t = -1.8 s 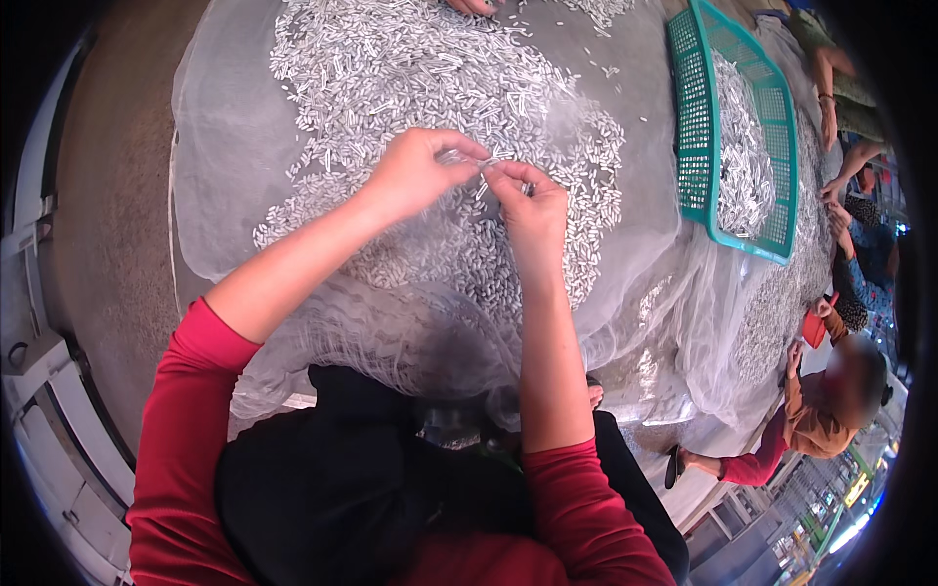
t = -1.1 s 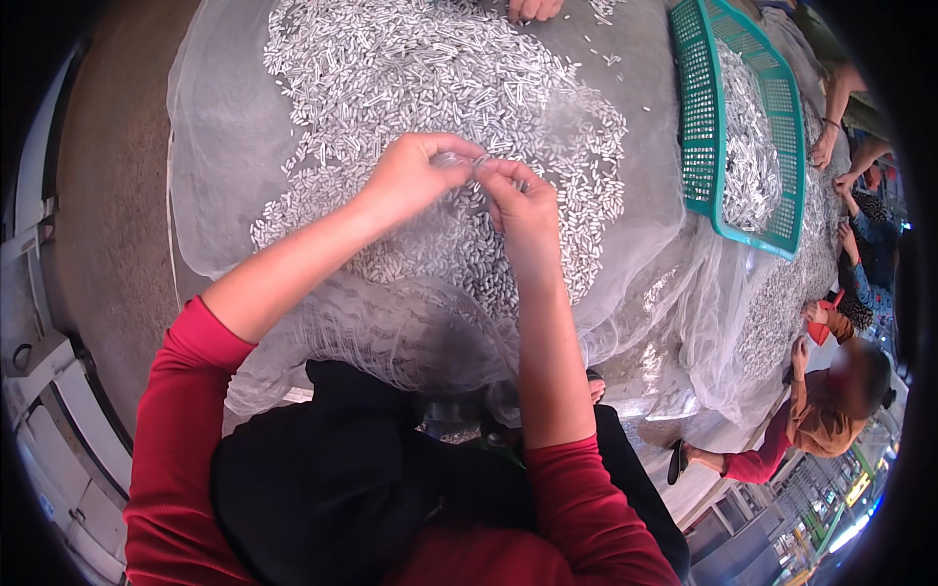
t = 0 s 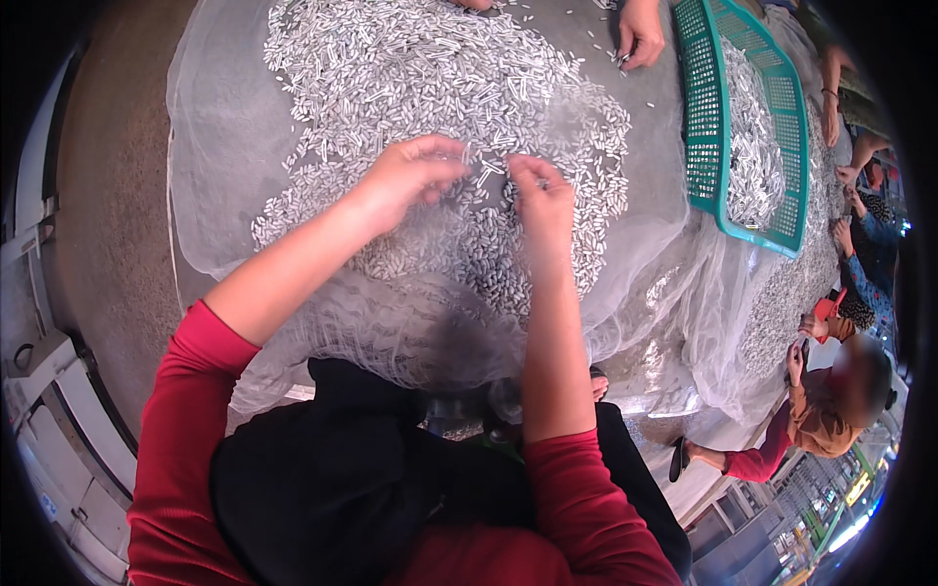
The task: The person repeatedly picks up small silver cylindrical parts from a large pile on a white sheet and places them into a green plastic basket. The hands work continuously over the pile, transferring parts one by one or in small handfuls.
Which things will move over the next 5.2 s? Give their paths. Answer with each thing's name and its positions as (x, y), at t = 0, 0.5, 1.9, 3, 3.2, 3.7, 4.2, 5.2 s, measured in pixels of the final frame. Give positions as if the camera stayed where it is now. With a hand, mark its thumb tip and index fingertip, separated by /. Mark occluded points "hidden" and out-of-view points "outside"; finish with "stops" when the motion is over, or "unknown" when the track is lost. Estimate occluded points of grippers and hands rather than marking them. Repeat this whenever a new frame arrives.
small bunch of silver cylindrical parts: (460, 157) (440, 161) (485, 166) (478, 170) (477, 171) (480, 182) hidden hidden
small bunch of silver cylindrical parts: hidden hidden hidden hidden hidden (550, 207) (562, 184) (562, 182)
left hand: (463, 166)/(465, 156) (446, 162)/(445, 162) (483, 179)/(481, 179) (482, 176)/(475, 175) (482, 176)/(475, 173) (478, 169)/(483, 176) (490, 172)/(486, 162) (462, 182)/(465, 175)
right hand: (510, 163)/(508, 165) (510, 150)/(514, 138) (540, 171)/(545, 167) (493, 198)/(498, 200) (485, 199)/(490, 194) (550, 187)/(541, 180) (569, 168)/(561, 164) (521, 164)/(530, 157)

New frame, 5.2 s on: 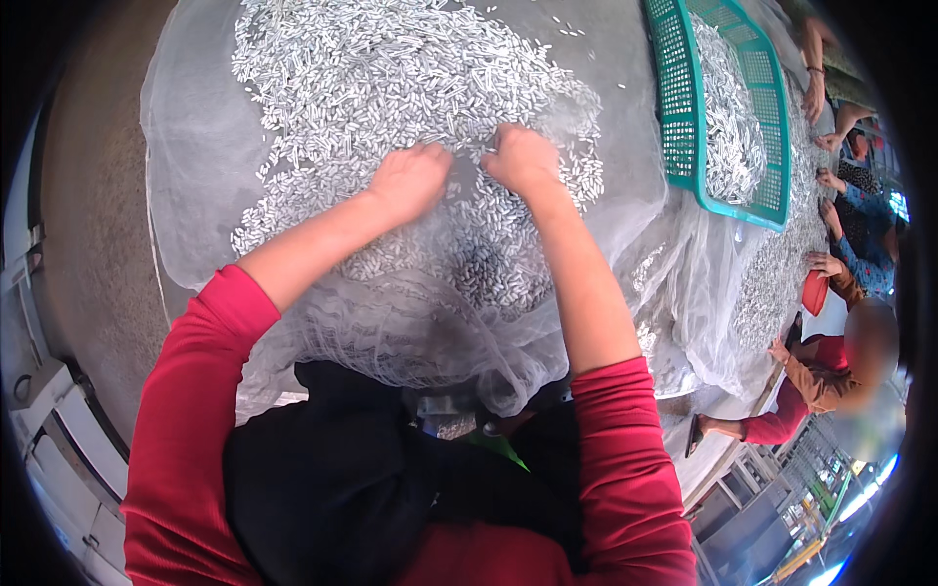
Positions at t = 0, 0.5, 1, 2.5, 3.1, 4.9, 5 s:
small bunch of silver cylindrical parts: hidden (362, 167) hidden (342, 170) hidden hidden hidden
small bunch of silver cylindrical parts: (535, 169) (534, 168) hidden hidden (466, 179) (413, 191) (405, 190)
left hand: (435, 177)/(437, 170) (363, 149)/(386, 138) (385, 160)/(374, 157) (341, 157)/(349, 147) (399, 203)/(398, 195) (367, 206)/(369, 200) (363, 202)/(364, 197)
right hand: (493, 155)/(503, 148) (541, 155)/(536, 145) (495, 165)/(501, 160) (431, 168)/(435, 170) (442, 177)/(449, 178) (398, 195)/(405, 190) (399, 198)/(403, 191)

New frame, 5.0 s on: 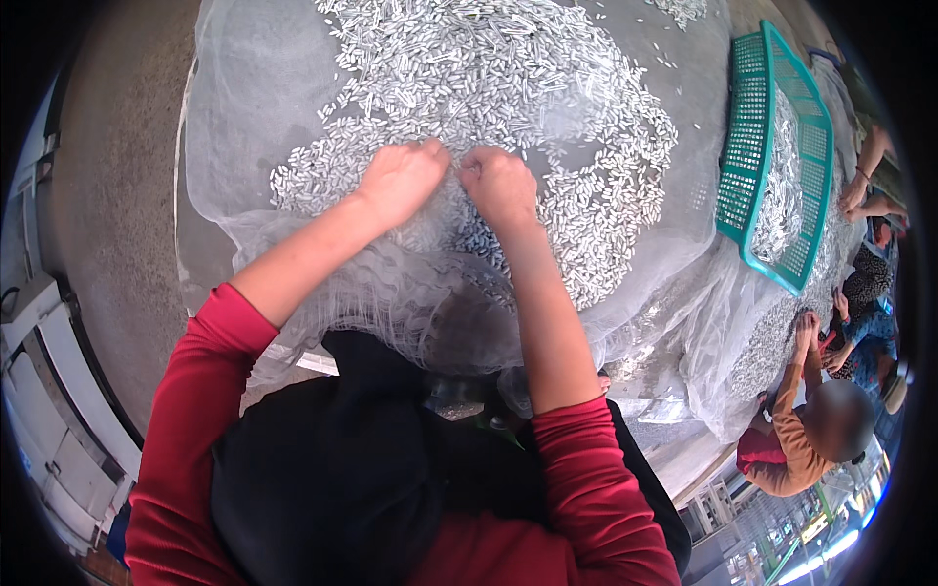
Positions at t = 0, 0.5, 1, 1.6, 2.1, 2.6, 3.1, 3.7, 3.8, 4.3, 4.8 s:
pile of small silver cylindrical parts: (484, 125) (484, 125) (484, 125) (484, 125) (484, 125) (484, 125) (474, 111) (482, 128) (481, 126) (485, 115) (484, 70)
small bunch of silver cylindrical parts: hidden (435, 153) (437, 165) (504, 138) hidden hidden hidden hidden hidden hidden hidden
small bunch of silver cylindrical parts: (472, 167) (473, 168) (477, 164) (681, 195) (788, 219) hidden hidden hidden hidden hidden hidden
left hand: (428, 169)/(430, 165) (429, 162)/(436, 163) (443, 175)/(444, 167) (526, 155)/(518, 152) (811, 149)/(802, 109) (402, 101)/(409, 102) (403, 129)/(426, 79) (513, 70)/(527, 34) (531, 54)/(547, 37) (449, 107)/(438, 65) (413, 6)/outside
right hand: (464, 174)/(470, 168) (467, 170)/(471, 168) (466, 171)/(473, 164) (678, 204)/(674, 201) (785, 199)/(792, 187) (552, 198)/(564, 185) (450, 196)/(433, 156) (541, 73)/(540, 42) (578, 63)/(578, 38) (471, 108)/(459, 77) (535, 40)/(536, 16)

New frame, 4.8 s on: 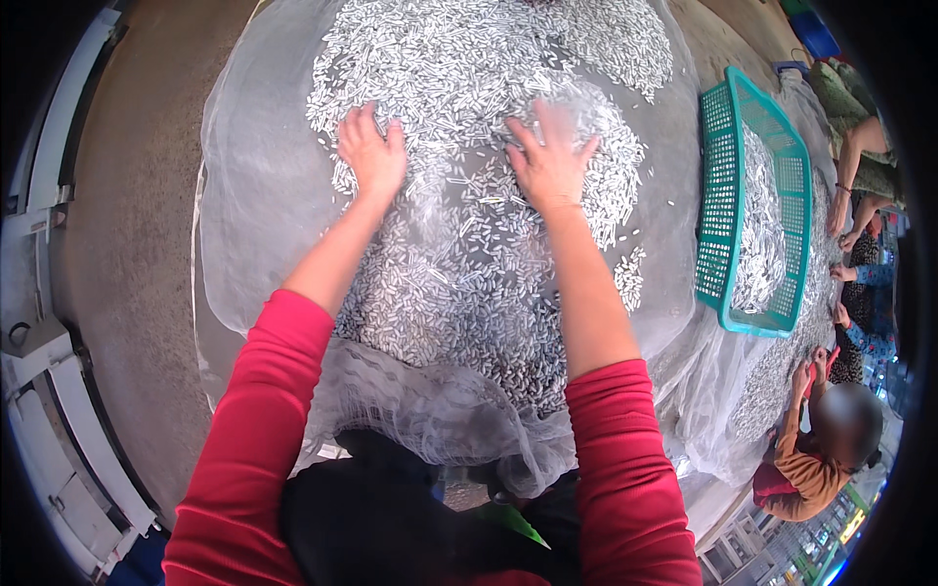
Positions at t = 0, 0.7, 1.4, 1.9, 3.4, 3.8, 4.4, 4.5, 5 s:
pile of small silver cylindrical parts: (469, 176) (479, 190) (498, 195) (492, 214) stops
small bunch of silver cylindrical parts: hidden hidden hidden hidden (377, 251) (399, 257) (370, 177) (379, 180) (340, 185)
small bunch of silver cylindrical parts: hidden hidden hidden hidden (464, 244) (457, 253) (445, 248) (445, 240) (442, 196)
left hand: (397, 122)/(371, 102) (590, 130)/(592, 125) (371, 184)/(378, 177) (410, 215)/(414, 203) (386, 229)/(392, 239) (412, 264)/(403, 253) (375, 182)/(377, 170) (380, 184)/(384, 174) (366, 190)/(360, 194)
right hand: (511, 148)/(511, 121) (509, 222)/(514, 197) (573, 151)/(570, 121) (485, 233)/(479, 221) (460, 251)/(459, 240) (461, 255)/(457, 249) (443, 255)/(440, 247) (443, 249)/(444, 242) (442, 158)/(442, 150)

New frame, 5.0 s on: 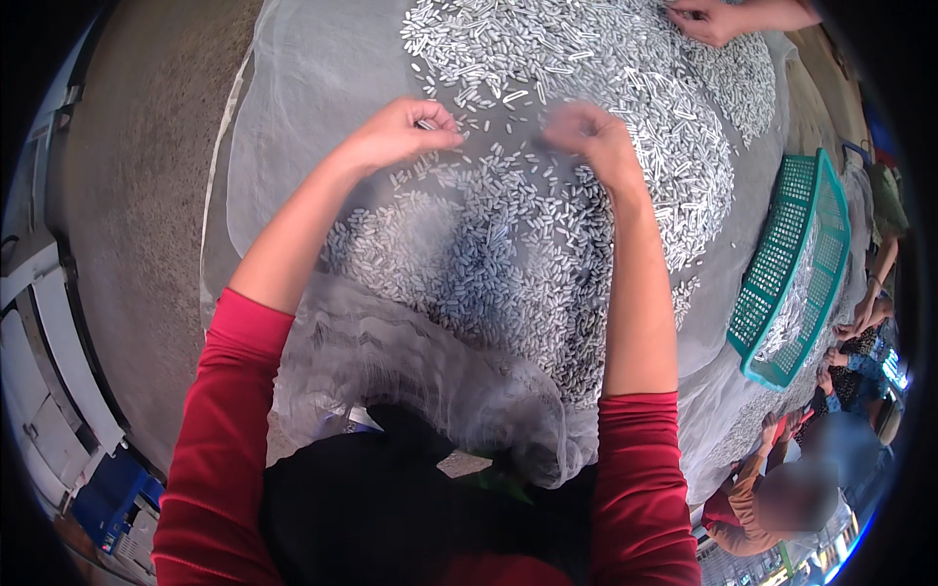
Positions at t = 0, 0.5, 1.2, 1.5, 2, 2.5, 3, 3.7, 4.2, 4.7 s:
small bunch of silver cylindrical parts: (429, 125) (403, 130) (453, 143) hidden hidden hidden hidden hidden hidden hidden
small bunch of silver cylindrical parts: (547, 173) (567, 122) (560, 162) (572, 251) (820, 337) hidden hidden hidden hidden hidden
small bunch of silver cylindrical parts: hidden hidden hidden hidden hidden hidden (544, 265) (579, 305) (617, 264) (551, 252)
left hand: (460, 140)/(450, 141) (427, 128)/(426, 127) (493, 160)/(485, 159) (567, 258)/(577, 242) (611, 212)/(622, 197) (516, 260)/(523, 254) (530, 262)/(534, 255) (524, 253)/(525, 245) (509, 206)/(512, 196) (489, 233)/(479, 222)
right hand: (552, 131)/(553, 121) (566, 93)/(548, 80) (587, 144)/(562, 131) (576, 193)/(543, 180) (830, 323)/(822, 312) (576, 290)/(576, 282) (545, 281)/(546, 276) (578, 307)/(577, 291) (606, 260)/(614, 258) (539, 250)/(537, 244)

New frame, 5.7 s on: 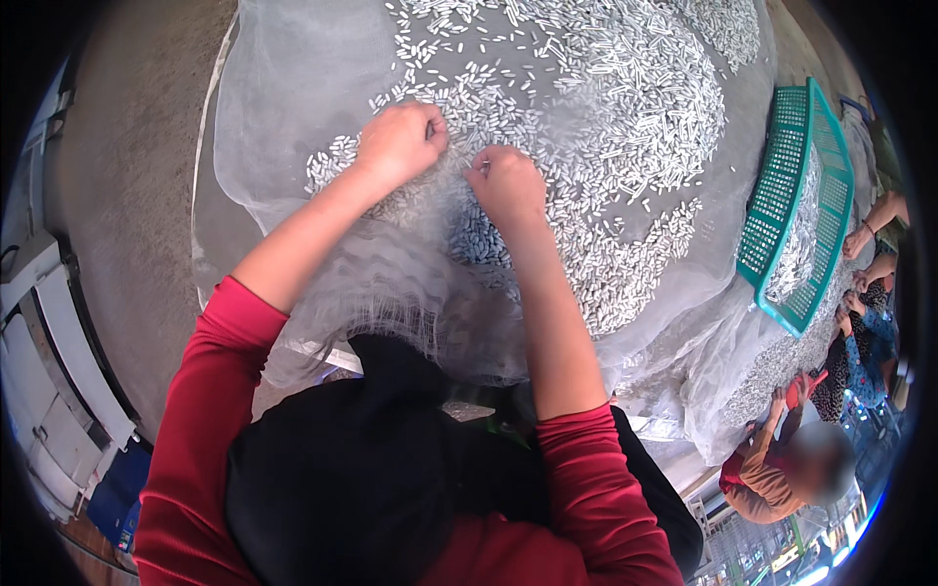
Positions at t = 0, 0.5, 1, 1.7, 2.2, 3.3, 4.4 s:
small bunch of silver cylindrical parts: (484, 167) (523, 194) (538, 196) hidden hidden hidden hidden
left hand: (444, 135)/(436, 133) (452, 134)/(448, 129) (523, 187)/(532, 179) (524, 112)/(544, 109) (370, 126)/(389, 132) (512, 97)/(511, 78) (469, 57)/(471, 47)
right hand: (471, 174)/(479, 169) (521, 194)/(513, 181) (568, 154)/(528, 162) (656, 212)/(665, 197) (522, 178)/(525, 168) (636, 130)/(673, 117) (547, 62)/(548, 53)

